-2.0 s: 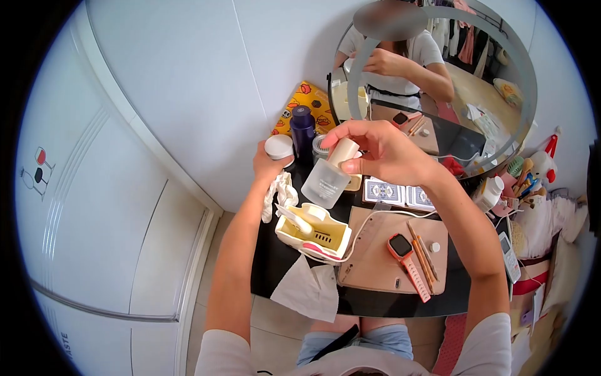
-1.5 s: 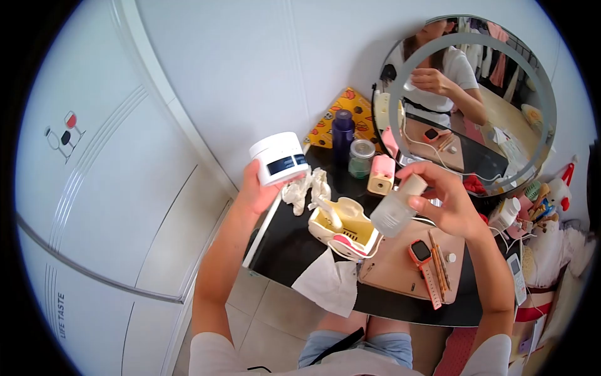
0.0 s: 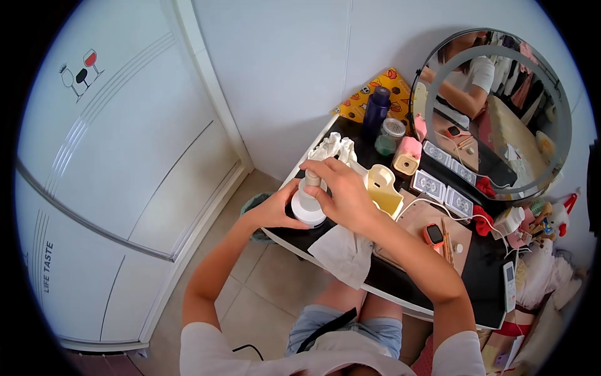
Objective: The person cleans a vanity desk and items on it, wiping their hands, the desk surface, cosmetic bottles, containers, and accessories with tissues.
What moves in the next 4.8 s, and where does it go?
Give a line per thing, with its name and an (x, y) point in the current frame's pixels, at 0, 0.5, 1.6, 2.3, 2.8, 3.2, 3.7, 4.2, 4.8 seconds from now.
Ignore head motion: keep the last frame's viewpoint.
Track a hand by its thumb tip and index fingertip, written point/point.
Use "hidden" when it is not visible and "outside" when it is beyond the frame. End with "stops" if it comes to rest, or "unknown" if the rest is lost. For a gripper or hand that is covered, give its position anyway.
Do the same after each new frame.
navy blue bottle: (377, 111) (377, 111) (373, 102) (370, 100) (370, 93) (358, 103) (360, 99) stops
clear jar with green contents: (390, 136) (390, 136) (390, 136) (390, 136) (390, 136) (390, 136) (384, 134) (399, 103) (383, 129)
crumpled white tissue: (326, 148) (326, 148) (344, 127) (345, 123) (363, 139) (333, 145) (345, 149) (371, 132) (358, 155)
crumpled white tissue: (347, 152) (347, 152) (347, 131) (348, 128) (367, 139) (339, 146) (356, 151) (376, 149) (369, 165)
left hand: (308, 228)/(313, 186) (296, 224)/(312, 188) (340, 128)/(346, 121) (344, 128)/(348, 120) (363, 141)/(371, 136) (330, 153)/(336, 148) (344, 165)/(355, 156) (377, 147)/(385, 135) (357, 174)/(366, 168)
right hand: (312, 190)/(307, 168) (309, 200)/(311, 182) (373, 104)/(379, 81) (366, 109)/(376, 83) (368, 99)/(374, 71) (356, 109)/(360, 81) (381, 143)/(384, 120) (401, 120)/(401, 86) (381, 138)/(381, 112)

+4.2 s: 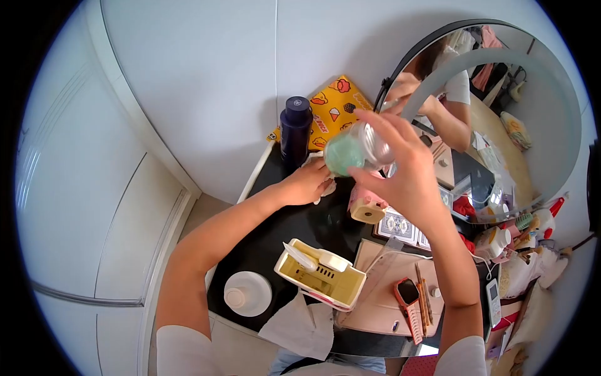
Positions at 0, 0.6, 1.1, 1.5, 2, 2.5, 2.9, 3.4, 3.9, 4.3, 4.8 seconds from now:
navy blue bottle: (296, 131) (296, 131) (296, 126) (274, 140) (279, 145) (279, 147) (280, 145) (285, 132) (293, 130) stops
clear jar with green contents: (357, 150) (333, 170) (337, 181) (337, 181) (337, 181) (337, 181) (337, 181) (337, 181) (337, 181) (341, 180) (319, 159)
yellow duck-print pad: (332, 115) (332, 115) (334, 126) (326, 130) (329, 117) (330, 92) (327, 106) (330, 104) (331, 99) stops
pink pencil sharpener: (368, 201) (368, 201) (368, 201) (368, 201) (368, 201) (368, 201) (368, 201) (368, 201) (366, 201) (360, 215) (348, 215)
crumpled white tissue: (317, 169) (301, 210) (278, 215) stops
crumpled white tissue: (327, 187) (318, 216) (302, 222) stops
left hand: (328, 184)/(338, 167) (303, 230)/(315, 221) (307, 151)/(283, 127) (286, 165)/(269, 141) (288, 171)/(273, 146) (289, 175)/(274, 150) (292, 175)/(277, 148) (294, 164)/(274, 134) (334, 157)/(308, 111) (346, 189)/(357, 154) (323, 166)/(328, 146)
right hand: (360, 172)/(361, 116) (332, 184)/(329, 145) (347, 98)/(341, 81) (342, 98)/(338, 90) (334, 70)/(328, 59) (322, 18)/(322, 14) (301, 44)/(293, 41) (307, 79)/(304, 64) (367, 227)/(362, 176) (355, 241)/(361, 192) (354, 236)/(372, 200)

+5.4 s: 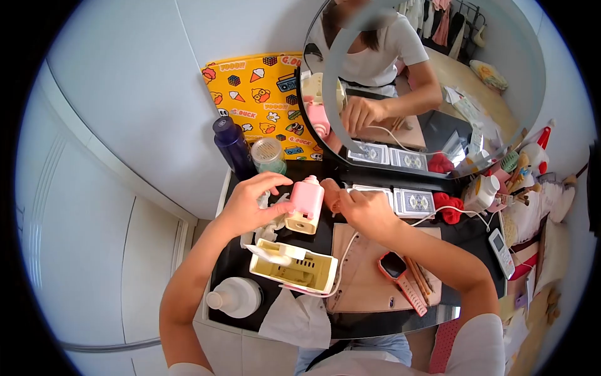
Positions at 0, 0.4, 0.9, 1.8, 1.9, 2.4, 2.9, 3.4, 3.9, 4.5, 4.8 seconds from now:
pink pencil sharpener: (305, 205) (301, 207) (270, 208) (274, 225) (274, 225) (280, 211) (276, 209) (274, 207) (275, 207) (317, 172) (305, 173)
orange hair roller: (331, 194) (350, 250) (354, 263) (362, 271) stops
crumpled white tissue: (252, 226) (252, 226) (252, 226) (284, 170) (309, 165) (301, 182) (311, 174) (313, 171) (310, 161) (304, 221) (305, 225)
crumpled white tissue: (273, 222) (273, 222) (273, 222) (274, 202) (306, 191) (303, 170) (316, 166) (318, 164) (312, 159) (335, 206) (331, 206)
left hand: (292, 212)/(289, 184) (298, 228)/(304, 180) (273, 221)/(273, 179) (278, 174)/(275, 151) (314, 170)/(307, 157) (280, 195)/(275, 179) (289, 214)/(279, 185) (288, 223)/(279, 182) (282, 229)/(277, 179) (316, 191)/(317, 146) (301, 193)/(307, 146)
right hand: (346, 205)/(347, 201) (370, 264)/(372, 255) (352, 284)/(351, 246) (336, 208)/(344, 164) (308, 211)/(314, 166) (306, 193)/(308, 178) (307, 194)/(305, 175) (314, 192)/(315, 183) (313, 182)/(311, 164) (329, 235)/(301, 232) (328, 237)/(300, 233)

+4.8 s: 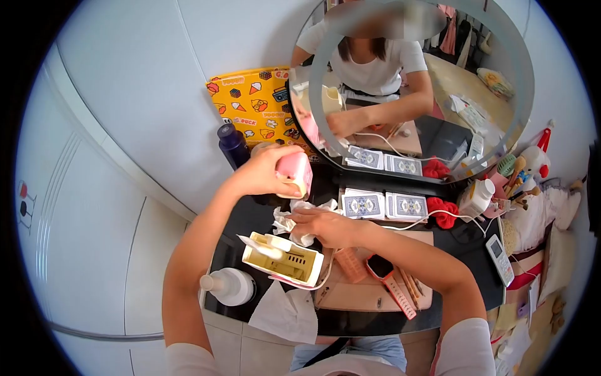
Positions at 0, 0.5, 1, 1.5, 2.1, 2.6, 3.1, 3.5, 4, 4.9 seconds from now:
clear jar with green contents: (263, 150) (263, 150) (263, 150) (263, 150) (253, 183) (243, 188) stops
yellow duck-print pad: (255, 109) (255, 109) (255, 109) (255, 109) (255, 109) (255, 109) (255, 109) (255, 109) (255, 109) (277, 133)
pink pencil sharpener: (294, 174) (235, 201) (230, 204) (229, 206) (228, 209) (224, 214) stops
Hello Kitty organizer box: (283, 261) (283, 261) (283, 261) (283, 261) (283, 261) (283, 261) (287, 256) (282, 177) (288, 186) (288, 188)
crumpled white tissue: (293, 221) (292, 192) (307, 197) (282, 235) stops
crumpled white tissue: (324, 208) (304, 179) (319, 181) (288, 201) (288, 201) (293, 200) (308, 192) (313, 203) (319, 216) hidden
left hand: (293, 193)/(300, 151) (235, 222)/(241, 181) (235, 226)/(235, 183) (236, 228)/(234, 186) (234, 225)/(232, 193) (232, 222)/(222, 186) (261, 274)/(277, 237) (255, 198)/(263, 155) (271, 201)/(276, 173) (273, 104)/(266, 92)
right hand: (320, 236)/(294, 231) (307, 207)/(293, 188) (319, 204)/(319, 192) (278, 202)/(286, 169) (253, 194)/(255, 158) (300, 215)/(292, 199) (321, 198)/(317, 194) (302, 194)/(288, 181) (325, 223)/(320, 208) (298, 218)/(310, 176)

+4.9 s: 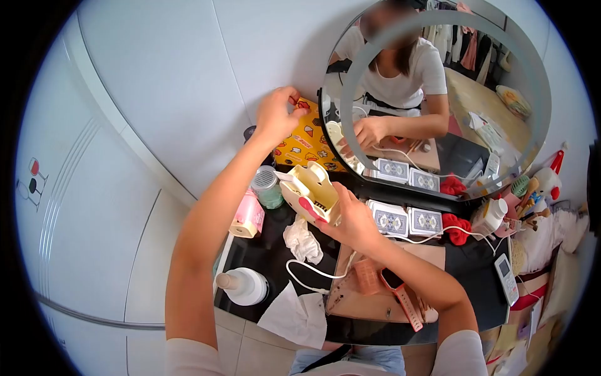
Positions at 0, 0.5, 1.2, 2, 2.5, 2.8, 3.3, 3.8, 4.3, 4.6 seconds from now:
navy blue bottle: (251, 135) (251, 135) (251, 135) (251, 135) (257, 146) (257, 151) stops
yellow duck-print pad: (304, 139) (296, 122) (288, 107) (291, 111) (291, 111) (291, 111) (290, 109) (289, 111) stops
Hello Kitty organizer box: (311, 194) (312, 191) (310, 192) (310, 186) (304, 170) stops
crumpled white tissue: (302, 241) (302, 241) (302, 241) (302, 241) (302, 241) (302, 241) (302, 241) (302, 241) (302, 241) (286, 249)
left hand: (302, 110)/(296, 98) (261, 87)/(257, 80) (245, 66)/(244, 67) (256, 98)/(248, 95) (266, 166)/(256, 154) (245, 139)/(248, 138) (272, 119)/(270, 126) (254, 104)/(262, 118) (226, 147)/(233, 155) (246, 233)/(240, 194)
right hand: (318, 224)/(334, 184) (326, 217)/(336, 179) (327, 219)/(335, 177) (332, 208)/(340, 168) (323, 194)/(332, 155) (322, 188)/(332, 152) (327, 200)/(343, 174) (328, 203)/(343, 176) (332, 201)/(336, 178) (303, 251)/(286, 236)

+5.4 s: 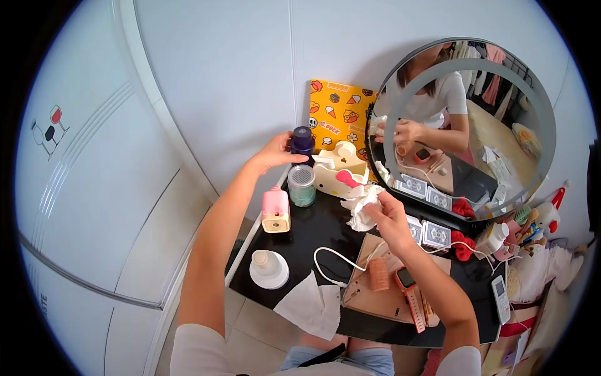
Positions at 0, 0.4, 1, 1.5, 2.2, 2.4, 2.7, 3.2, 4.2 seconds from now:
navy blue bottle: (301, 146) (256, 196) (413, 308) (375, 327) (374, 308) (386, 311) (346, 332) (317, 327) (339, 339)
crumpled white tissue: (363, 207) (413, 223) (439, 300) (405, 318) (392, 324) (373, 331) (372, 308) (359, 332) (350, 344)
left hand: (306, 158)/(302, 137) (275, 211)/(263, 159) (419, 318)/(422, 285) (397, 331)/(392, 300) (389, 314)/(370, 289) (388, 315)/(381, 294) (367, 329)/(354, 311) (323, 321)/(292, 294) (362, 371)/(310, 289)
right hand: (365, 205)/(361, 194) (420, 230)/(423, 202) (453, 296)/(448, 284) (410, 324)/(413, 305) (396, 332)/(407, 319) (381, 337)/(389, 328) (378, 307)/(374, 297) (370, 333)/(359, 327) (352, 355)/(353, 349)

